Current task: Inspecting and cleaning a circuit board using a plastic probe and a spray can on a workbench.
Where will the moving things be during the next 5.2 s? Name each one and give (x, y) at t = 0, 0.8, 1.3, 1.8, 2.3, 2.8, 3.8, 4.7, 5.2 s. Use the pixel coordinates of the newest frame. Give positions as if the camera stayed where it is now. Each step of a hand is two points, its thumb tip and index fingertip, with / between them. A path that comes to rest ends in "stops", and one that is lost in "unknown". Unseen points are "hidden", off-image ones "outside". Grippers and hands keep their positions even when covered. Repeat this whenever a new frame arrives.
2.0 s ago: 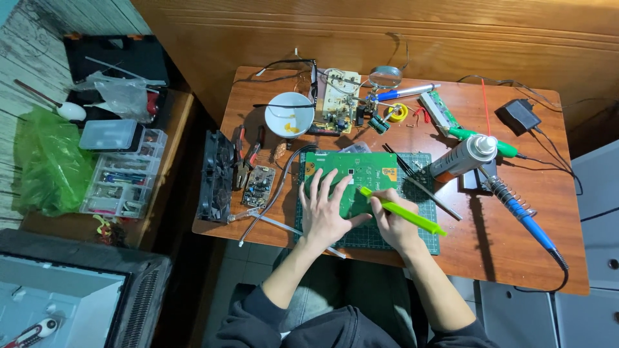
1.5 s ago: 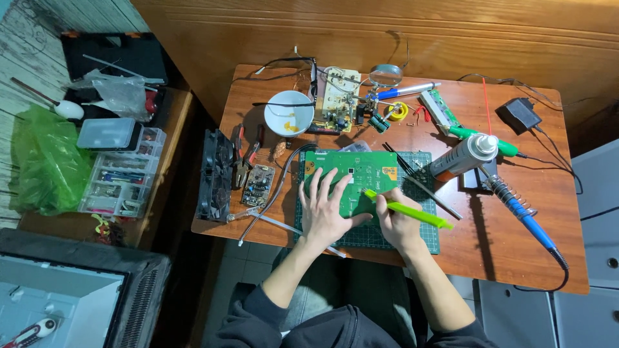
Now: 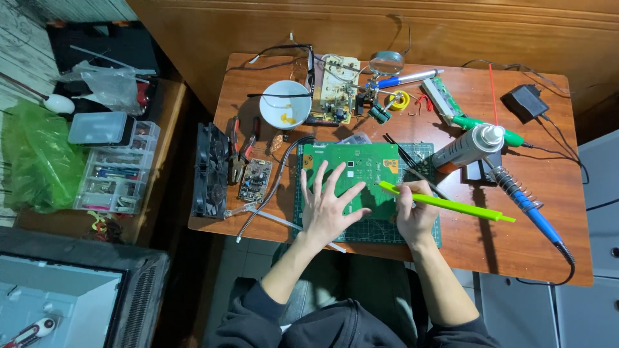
lime green plastic brush tool: (445, 204) (446, 203) (451, 204) (453, 205) (456, 206) (456, 204) (455, 204) (423, 204) (419, 205)
right hand: (405, 185)/(397, 189) (407, 185)/(398, 188) (412, 184)/(403, 188) (414, 185)/(404, 187) (417, 185)/(406, 187) (417, 184)/(406, 187) (417, 184)/(406, 187) (384, 189)/(383, 185) (383, 188)/(382, 189)

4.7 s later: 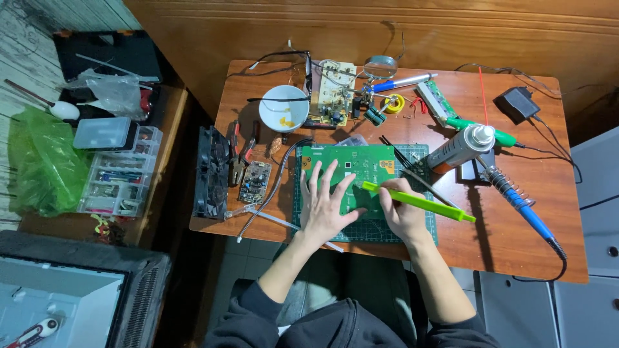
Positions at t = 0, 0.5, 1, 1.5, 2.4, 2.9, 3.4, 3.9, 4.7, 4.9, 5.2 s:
lime green plastic brush tool: (419, 203) (415, 204) (435, 230) (425, 223) (401, 196) (398, 199) (394, 198) (393, 201) (398, 192) (391, 195) (388, 195)
left hand: (365, 210)/(354, 176) (364, 210)/(355, 176) (366, 210)/(353, 175) (368, 209)/(355, 176) (369, 209)/(351, 170) (368, 209)/(352, 170) (368, 211)/(351, 169) (367, 211)/(349, 168) (368, 210)/(346, 167) stops
right hand: (380, 188)/(380, 184) (379, 188)/(379, 189) (422, 203)/(420, 203) (438, 216)/(420, 207) (378, 184)/(367, 182) (373, 189)/(367, 189) (370, 188)/(362, 186) (368, 192)/(362, 188) (373, 188)/(366, 187) (368, 185)/(362, 182) (368, 186)/(361, 182)

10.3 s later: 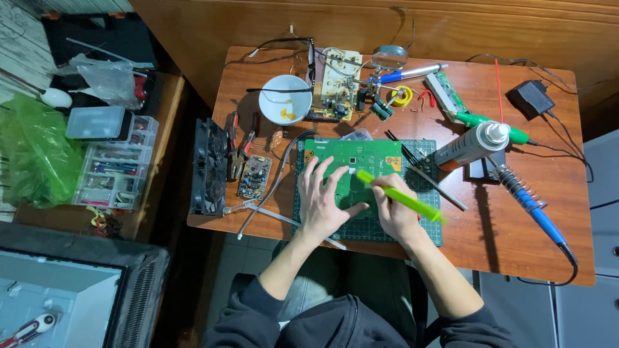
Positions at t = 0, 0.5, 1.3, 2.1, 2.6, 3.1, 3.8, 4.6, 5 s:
lime green plastic brush tool: (400, 197) (399, 199) (403, 201) (447, 193) (446, 196) (431, 198) (421, 195) (406, 198) (405, 203)
left hand: (369, 208)/(346, 168) (369, 208)/(346, 168) (369, 209)/(345, 162) (367, 200)/(355, 178) (367, 201)/(358, 184) (367, 202)/(359, 182) (370, 204)/(358, 170) (369, 204)/(354, 168) (369, 207)/(353, 168)
right hand: (378, 186)/(371, 184) (377, 187)/(369, 184) (378, 192)/(371, 190) (422, 193)/(403, 198) (419, 190)/(402, 193) (402, 187)/(391, 187) (394, 192)/(383, 188) (383, 193)/(377, 190) (376, 196)/(369, 191)

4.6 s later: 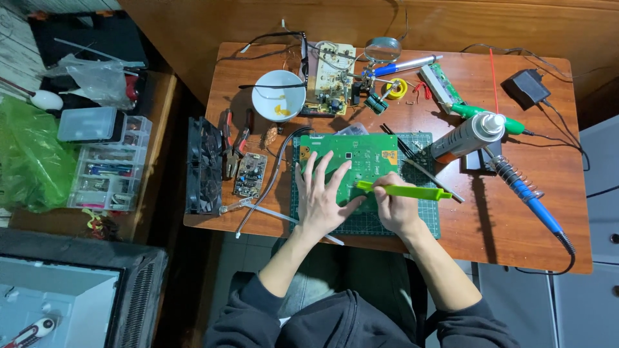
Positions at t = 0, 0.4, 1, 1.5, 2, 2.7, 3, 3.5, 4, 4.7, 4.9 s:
lime green plastic brush tool: (403, 191) (402, 197) (407, 197) (430, 200) (439, 194) (442, 198) (415, 191) (417, 188) (417, 191) (436, 182) (448, 176)
left hand: (366, 199)/(350, 163) (366, 201)/(349, 163) (366, 199)/(349, 162) (363, 195)/(346, 161) (348, 181)/(336, 158) (349, 182)/(341, 161) (355, 186)/(345, 164) (358, 188)/(344, 165) (358, 188)/(344, 166) (366, 228)/(359, 209) (353, 259)/(348, 243)
right hand: (379, 188)/(374, 184) (373, 191)/(366, 186) (378, 191)/(372, 187) (406, 199)/(393, 195) (414, 197)/(397, 192) (413, 191)/(396, 185) (386, 184)/(381, 182) (393, 185)/(385, 182) (394, 188)/(384, 182) (413, 183)/(395, 179) (425, 180)/(402, 175)

